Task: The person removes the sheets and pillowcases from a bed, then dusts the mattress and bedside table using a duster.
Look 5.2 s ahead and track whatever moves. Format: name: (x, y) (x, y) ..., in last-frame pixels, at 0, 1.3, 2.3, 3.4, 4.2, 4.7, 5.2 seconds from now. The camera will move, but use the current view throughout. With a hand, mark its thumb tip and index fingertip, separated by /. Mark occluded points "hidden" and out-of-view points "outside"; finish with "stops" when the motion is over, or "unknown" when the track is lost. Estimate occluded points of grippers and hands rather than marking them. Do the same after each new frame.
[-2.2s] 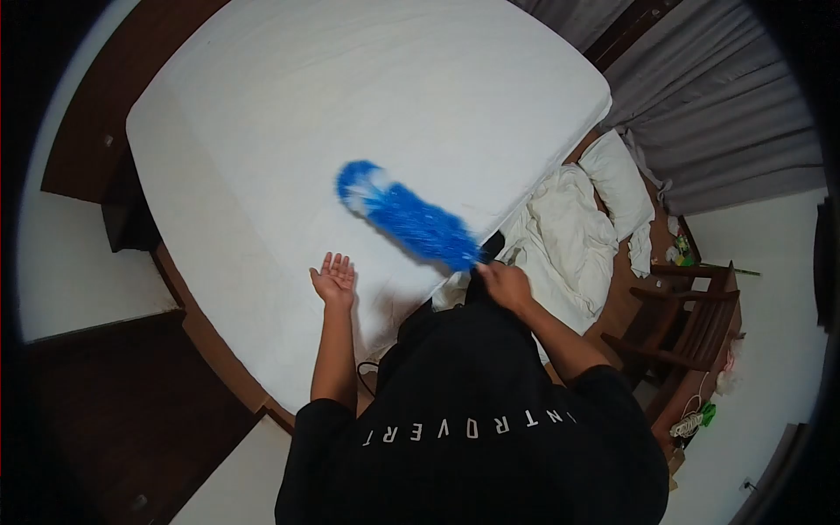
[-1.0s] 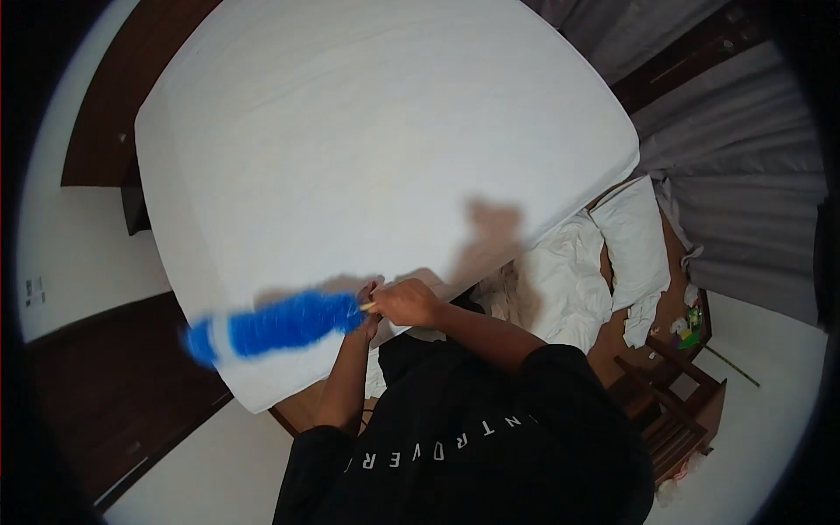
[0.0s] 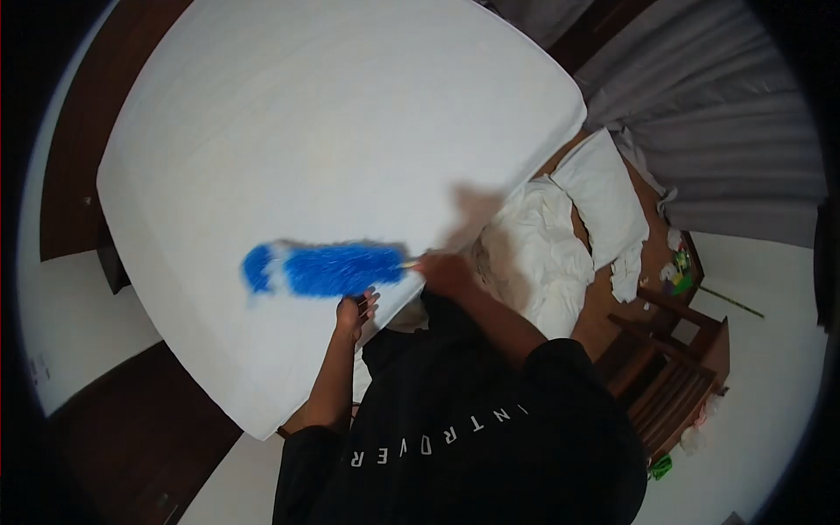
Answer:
blue and white fluffy duster: (335, 268) (594, 167) (593, 184) (493, 141) (468, 164) (482, 18) (524, 47)
left hand: (355, 287)/(366, 287) (360, 279)/(369, 280) (414, 255)/(414, 257) (485, 170)/(487, 180) (493, 175)/(487, 181) (510, 138)/(504, 152) (544, 102)/(532, 114)
right hand: (427, 265)/(434, 265) (556, 229)/(544, 235) (551, 228)/(539, 236) (559, 177)/(558, 180) (547, 140)/(548, 140) (547, 47)/(550, 54) (582, 48)/(585, 54)

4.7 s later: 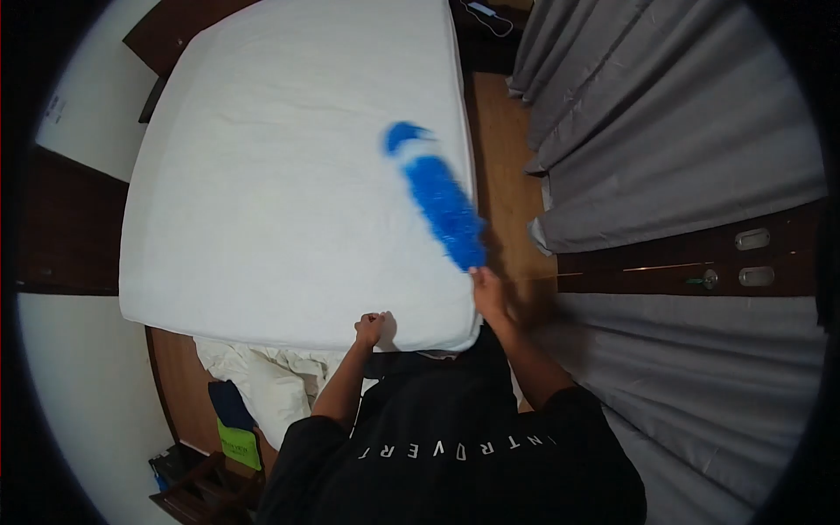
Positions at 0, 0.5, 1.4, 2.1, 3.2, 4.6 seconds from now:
blue and white fluffy duster: (441, 201) (458, 254) (461, 276) (476, 188) (426, 116) outside
left hand: (384, 314)/(377, 318) (437, 312)/(422, 311) (459, 307)/(454, 311) (446, 276)/(434, 281) (427, 200)/(427, 216) (461, 7)/(461, 12)
right hand: (473, 273)/(475, 279) (521, 296)/(525, 302) (529, 295)/(533, 301) (534, 239)/(537, 245) (487, 112)/(493, 119) (518, 9)/(515, 13)

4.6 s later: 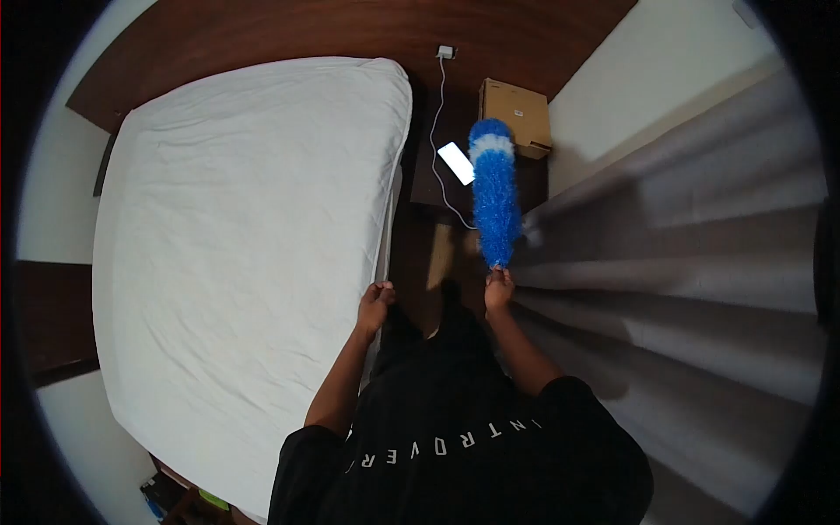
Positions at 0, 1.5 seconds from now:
blue and white fluffy duster: (495, 196) (538, 129)
left hand: (390, 287)/(391, 287) (426, 254)/(424, 260)
right hand: (497, 265)/(489, 271) (527, 187)/(535, 188)

